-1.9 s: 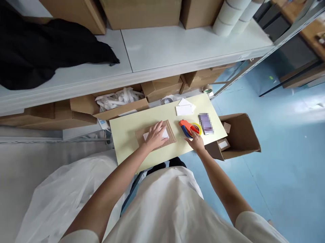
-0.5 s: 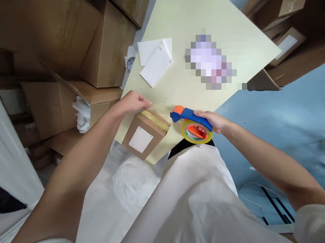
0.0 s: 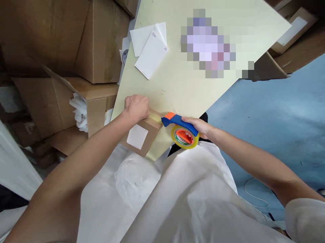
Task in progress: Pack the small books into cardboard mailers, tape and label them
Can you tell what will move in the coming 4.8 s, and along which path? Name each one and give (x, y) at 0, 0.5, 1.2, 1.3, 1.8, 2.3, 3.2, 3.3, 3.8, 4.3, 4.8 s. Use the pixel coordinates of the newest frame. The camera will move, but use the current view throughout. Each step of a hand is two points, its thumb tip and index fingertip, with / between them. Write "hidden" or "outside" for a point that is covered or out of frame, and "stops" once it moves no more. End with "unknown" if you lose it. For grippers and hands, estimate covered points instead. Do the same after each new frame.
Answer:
small brown cardboard mailer: (142, 132) (140, 134) (141, 128) (139, 127) (140, 132) (140, 134) (135, 132) (134, 131) (129, 133) (130, 134) (136, 133)
blue and orange tape dispenser: (182, 130) (179, 130) (158, 103) (155, 98) (155, 104) (165, 113) (179, 124) (167, 115) (158, 106) (173, 124) (151, 105)
left hand: (150, 110)/(145, 109) (149, 110)/(146, 92) (133, 110)/(131, 103) (128, 108)/(123, 97) (149, 118)/(129, 103) (147, 121)/(127, 110) (140, 124)/(117, 115) (136, 126)/(113, 123) (143, 131)/(115, 117) (137, 128)/(112, 123) (146, 131)/(120, 115)
right hand: (181, 118)/(177, 123) (178, 118)/(173, 123) (155, 86)/(155, 99) (150, 82)/(151, 95) (156, 109)/(150, 89) (173, 113)/(156, 101) (187, 129)/(173, 110) (172, 121)/(160, 101) (165, 109)/(150, 96) (177, 129)/(167, 109) (155, 108)/(143, 95)

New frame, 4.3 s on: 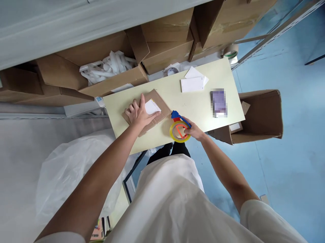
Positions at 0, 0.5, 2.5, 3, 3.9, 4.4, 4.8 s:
blue and orange tape dispenser: (180, 128) (176, 107) (183, 108) (187, 98) (214, 24) outside outside
left hand: (157, 113)/(141, 95) (162, 119)/(153, 95) (165, 121)/(161, 99) (165, 121)/(161, 99) (145, 122)/(135, 109) (144, 128)/(122, 114) (146, 136)/(130, 123)
right hand: (183, 132)/(181, 116) (180, 110)/(174, 98) (184, 105)/(172, 105) unknown

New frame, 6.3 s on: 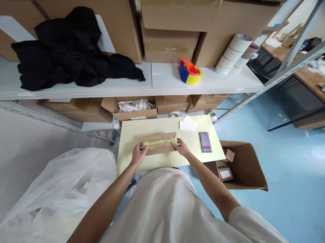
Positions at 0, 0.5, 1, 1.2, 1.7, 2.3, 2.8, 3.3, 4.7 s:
white adhesive label: (186, 126) (186, 126) (185, 127) (185, 124) (181, 121) (181, 126) (175, 120) (180, 124) (151, 157)
left hand: (147, 146)/(143, 143) (159, 140)/(149, 133) (175, 134)/(172, 128) (183, 126)/(178, 121) (180, 117)/(180, 113) (184, 122)/(182, 126) (179, 114)/(176, 118) (179, 121)/(177, 122) (156, 163)/(157, 164)
right hand: (172, 143)/(174, 139) (185, 131)/(185, 126) (188, 133)/(184, 132) (187, 130)/(184, 130) (186, 123)/(185, 124) (189, 123)/(187, 126) (193, 126)/(190, 126) (186, 120)/(185, 116) (160, 166)/(156, 165)

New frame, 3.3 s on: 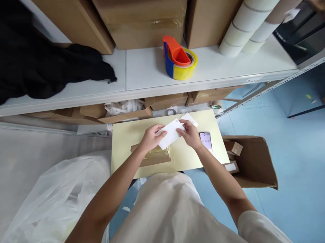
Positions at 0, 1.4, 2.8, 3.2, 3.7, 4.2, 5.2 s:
white adhesive label: (170, 134) (114, 205) (128, 184) (150, 171) (174, 142) (173, 155) (146, 168)
label backing paper: hidden hidden hidden (148, 171) (136, 131) hidden hidden
left hand: (167, 132)/(166, 131) (124, 208)/(130, 203) (140, 191)/(144, 192) (145, 173)/(144, 178) (117, 135)/(117, 136) (108, 105)/(110, 106) (131, 172)/(134, 169)
right hand: (177, 129)/(177, 122) (130, 211)/(126, 208) (143, 191)/(141, 187) (158, 169)/(159, 171) (188, 148)/(188, 149) (182, 159)/(183, 160) (165, 165)/(168, 158)

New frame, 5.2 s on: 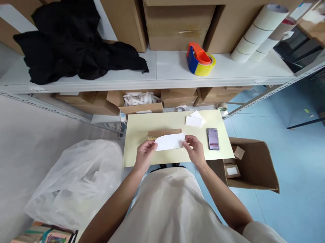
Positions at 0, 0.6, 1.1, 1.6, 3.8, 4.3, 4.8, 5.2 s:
small brown cardboard mailer: (165, 135) (165, 135) (165, 135) (165, 139) (274, 175) (272, 170) hidden hidden
white adhesive label: (170, 142) (167, 145) (165, 140) (165, 139) (269, 174) (270, 165) hidden hidden
left hand: (157, 144)/(157, 144) (156, 146)/(156, 147) (156, 142)/(155, 143) (152, 142)/(151, 140) (262, 165)/(252, 150) (261, 169)/(254, 157) (170, 158)/(168, 152) (114, 200)/(114, 191)
right hand: (185, 142)/(186, 138) (177, 141)/(178, 144) (174, 137)/(176, 140) (176, 137)/(177, 132) unknown

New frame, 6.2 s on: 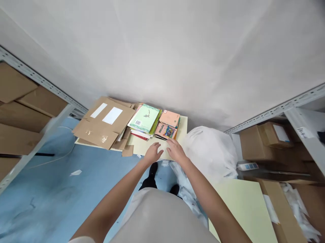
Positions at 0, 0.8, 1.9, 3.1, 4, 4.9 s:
small pink book with colorful cover picture: (166, 131) (162, 135) (186, 161) outside outside outside
left hand: (165, 151)/(163, 147) (161, 138)/(160, 138) (174, 160)/(174, 160) outside outside outside
right hand: (168, 148)/(165, 141) (162, 142)/(163, 137) (204, 159)/(200, 156) outside outside outside

